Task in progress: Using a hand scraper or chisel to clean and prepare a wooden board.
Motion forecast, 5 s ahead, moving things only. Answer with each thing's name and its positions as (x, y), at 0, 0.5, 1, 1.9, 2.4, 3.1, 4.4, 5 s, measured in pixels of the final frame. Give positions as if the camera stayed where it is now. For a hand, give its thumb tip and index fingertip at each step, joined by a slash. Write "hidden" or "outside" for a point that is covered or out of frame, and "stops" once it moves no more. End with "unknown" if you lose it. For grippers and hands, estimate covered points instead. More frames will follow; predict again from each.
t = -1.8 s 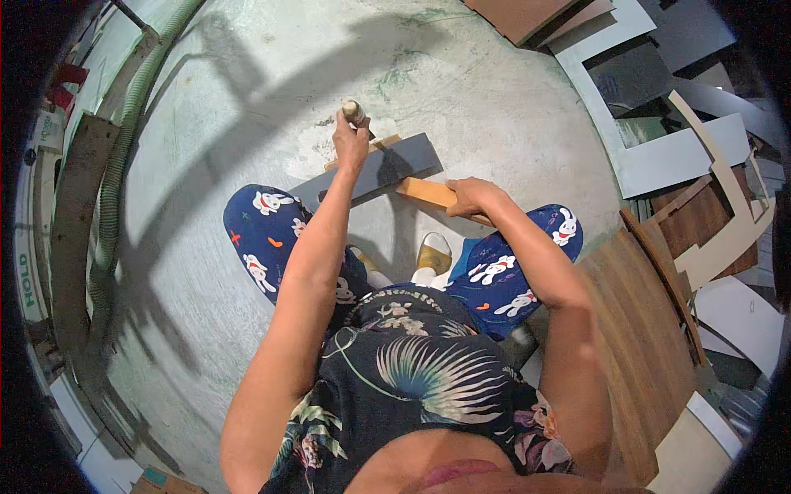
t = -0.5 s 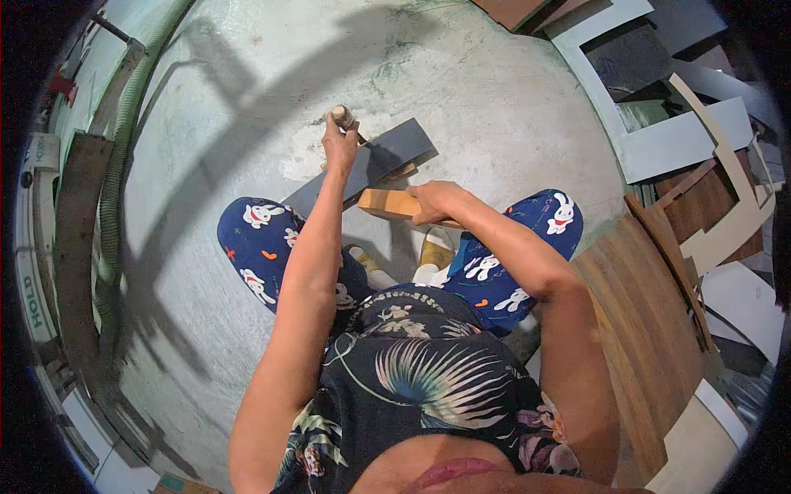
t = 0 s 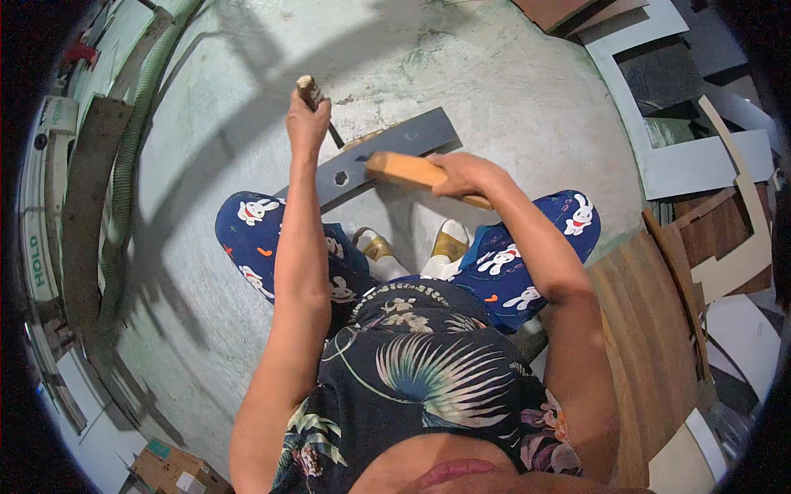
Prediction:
wooden-handled chisel: (320, 109) (339, 147) (339, 145) (339, 140) (341, 140) (333, 141) (324, 141) (375, 130)
long orange-brown wooden block: (429, 175) (427, 138) (425, 139) (429, 142) (413, 140) (393, 136) (394, 136) (472, 117)
left hand: (320, 101)/(307, 89) (345, 141)/(336, 138) (347, 143)/(330, 132) (348, 140)/(334, 135) (349, 142)/(333, 131) (340, 142)/(325, 137) (334, 139)/(321, 135) (380, 132)/(372, 123)
right hand: (437, 194)/(428, 163) (429, 153)/(434, 131) (428, 155)/(434, 131) (432, 159)/(438, 134) (418, 157)/(421, 132) (397, 154)/(400, 129) (400, 151)/(402, 127) (464, 133)/(476, 117)

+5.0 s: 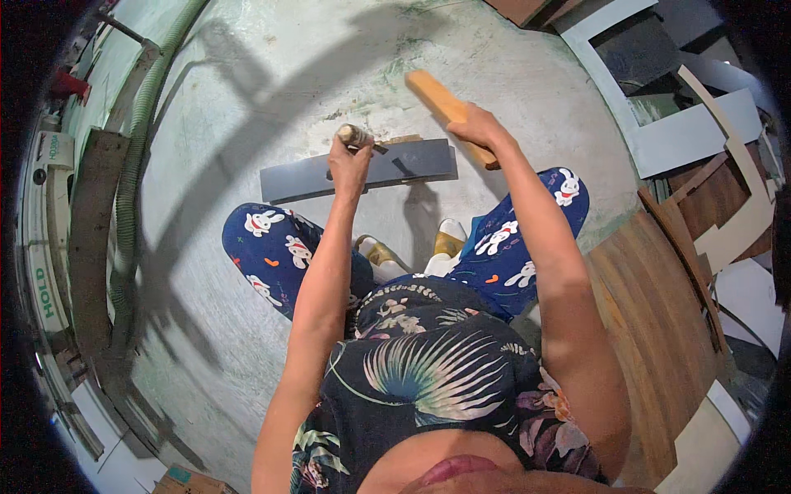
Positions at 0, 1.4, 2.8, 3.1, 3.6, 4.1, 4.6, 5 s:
wooden-handled chisel: (362, 140) (369, 148) (358, 142) (359, 138) (363, 132) (368, 136) (367, 131) (397, 148)
long orange-brown wooden block: (454, 116) (471, 183) (467, 180) (475, 172) (401, 128) (367, 128) (474, 186) (463, 186)
left hand: (367, 141)/(358, 133) (377, 149)/(366, 144) (360, 132)/(350, 137) (365, 130)/(352, 129) (374, 127)/(358, 123) (378, 126)/(364, 124) (375, 124)/(355, 122) (406, 152)/(396, 139)
right hand: (448, 132)/(458, 115) (457, 186)/(474, 188) (455, 185)/(470, 180) (461, 178)/(474, 174) (417, 161)/(426, 109) (395, 172)/(388, 119) (466, 182)/(471, 184) (455, 183)/(460, 184)

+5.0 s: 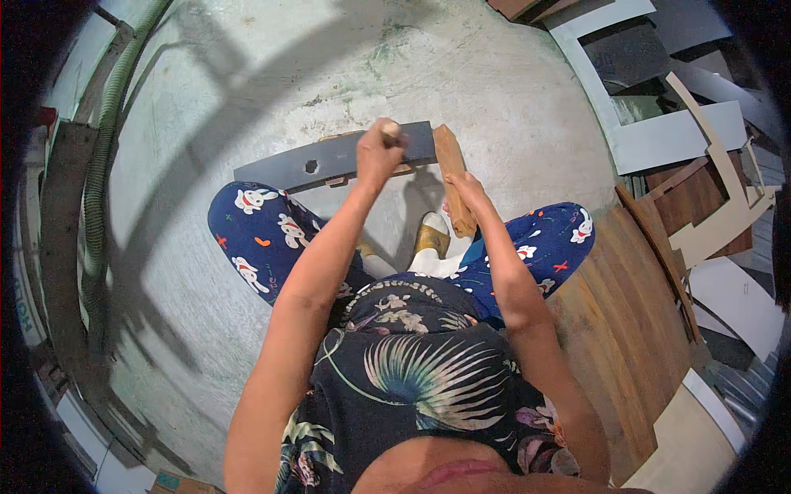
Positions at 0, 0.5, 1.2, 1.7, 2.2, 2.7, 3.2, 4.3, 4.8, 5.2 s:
wooden-handled chisel: (394, 136) (421, 166) (421, 163) (421, 162) (417, 156) (407, 153) (412, 153) (410, 144) stops
long orange-brown wooden block: (455, 179) (451, 187) (452, 185) (453, 183) (494, 151) (451, 196) (470, 177) (446, 200) (449, 201) (497, 151)
left hand: (404, 140)/(394, 126) (431, 177)/(436, 160) (429, 177)/(435, 161) (429, 176)/(436, 158) (429, 164)/(431, 153) (421, 163)/(423, 149) (422, 160)/(423, 149) (424, 159)/(421, 135) (426, 151)/(423, 138) (425, 144)/(422, 136)
right hand: (448, 176)/(452, 177) (443, 185)/(446, 180) (440, 181)/(445, 180) (447, 186)/(449, 179) (473, 177)/(485, 168) (446, 214)/(469, 200) (460, 181)/(467, 179) (433, 194)/(442, 185) (435, 196)/(441, 186) (471, 174)/(496, 155)

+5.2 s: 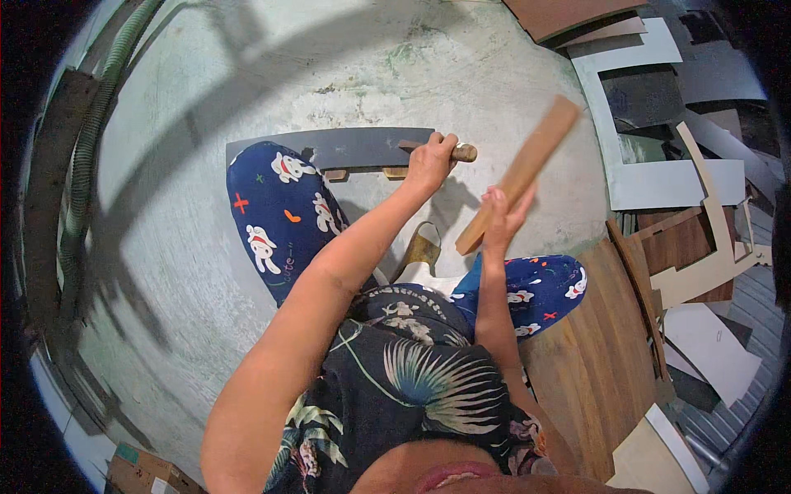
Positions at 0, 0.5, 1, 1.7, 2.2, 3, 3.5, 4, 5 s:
wooden-handled chisel: (440, 149) (438, 150) (374, 104) (366, 132) (366, 131) (369, 135) (374, 118) (365, 107) (346, 146)
long orange-brown wooden block: (520, 174) (500, 189) (461, 196) (449, 202) (453, 203) (373, 106) (465, 173) (457, 193) (456, 180)
left hand: (452, 154)/(451, 146) (450, 159)/(449, 146) (383, 95)/(367, 89) (364, 121)/(358, 125) (363, 118)/(359, 122) (369, 121)/(358, 116) (374, 111)/(366, 112) (378, 107)/(365, 98) (349, 157)/(354, 138)
right hand: (494, 191)/(517, 178) (486, 198)/(510, 186) (455, 199)/(463, 190) (440, 205)/(447, 195) (444, 205)/(449, 196) (379, 126)/(372, 79) (462, 179)/(469, 158) (450, 201)/(467, 179) (447, 183)/(457, 168)

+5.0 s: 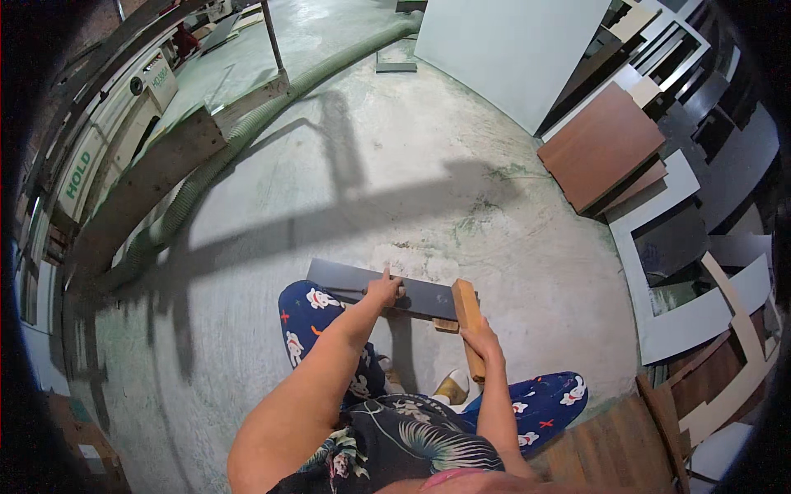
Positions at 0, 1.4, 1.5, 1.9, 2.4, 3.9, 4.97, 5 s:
wooden-handled chisel: (392, 289) (399, 299) (399, 296) (412, 262) (415, 269) stops
left hand: (392, 299)/(399, 283) (392, 305)/(405, 282) (397, 304)/(405, 282) (417, 267)/(412, 253) (428, 273)/(417, 259) (414, 261)/(405, 256) (411, 256)/(404, 256) (411, 256)/(405, 256)

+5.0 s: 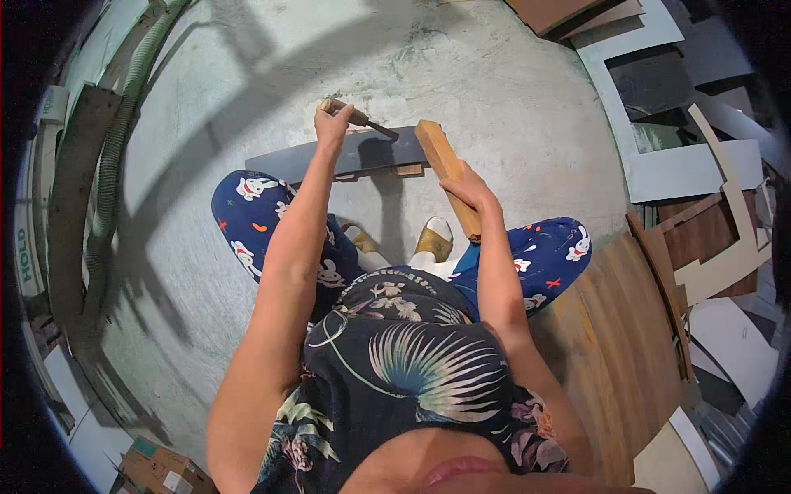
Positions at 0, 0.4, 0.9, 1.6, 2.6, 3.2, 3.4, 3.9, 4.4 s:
wooden-handled chisel: (357, 119) (364, 110) (371, 103) (377, 106) (387, 118) (370, 125) (371, 129) (372, 133) (373, 146)
long orange-brown wooden block: (450, 177) (450, 177) (453, 175) (377, 76) (465, 196) (465, 193) (463, 190) (463, 191) (466, 178)
left hand: (351, 105)/(345, 108) (362, 99)/(344, 91) (374, 93)/(358, 84) (381, 95)/(365, 85) (389, 114)/(381, 100) (374, 112)/(356, 110) (377, 117)/(359, 118) (380, 124)/(361, 127) (378, 139)/(363, 139)
right hand: (440, 184)/(451, 164) (442, 184)/(452, 165) (444, 182)/(453, 164) (387, 107)/(399, 46) (454, 198)/(470, 185) (452, 196)/(468, 179) (451, 193)/(468, 176) (452, 192)/(467, 176) (455, 183)/(471, 164)

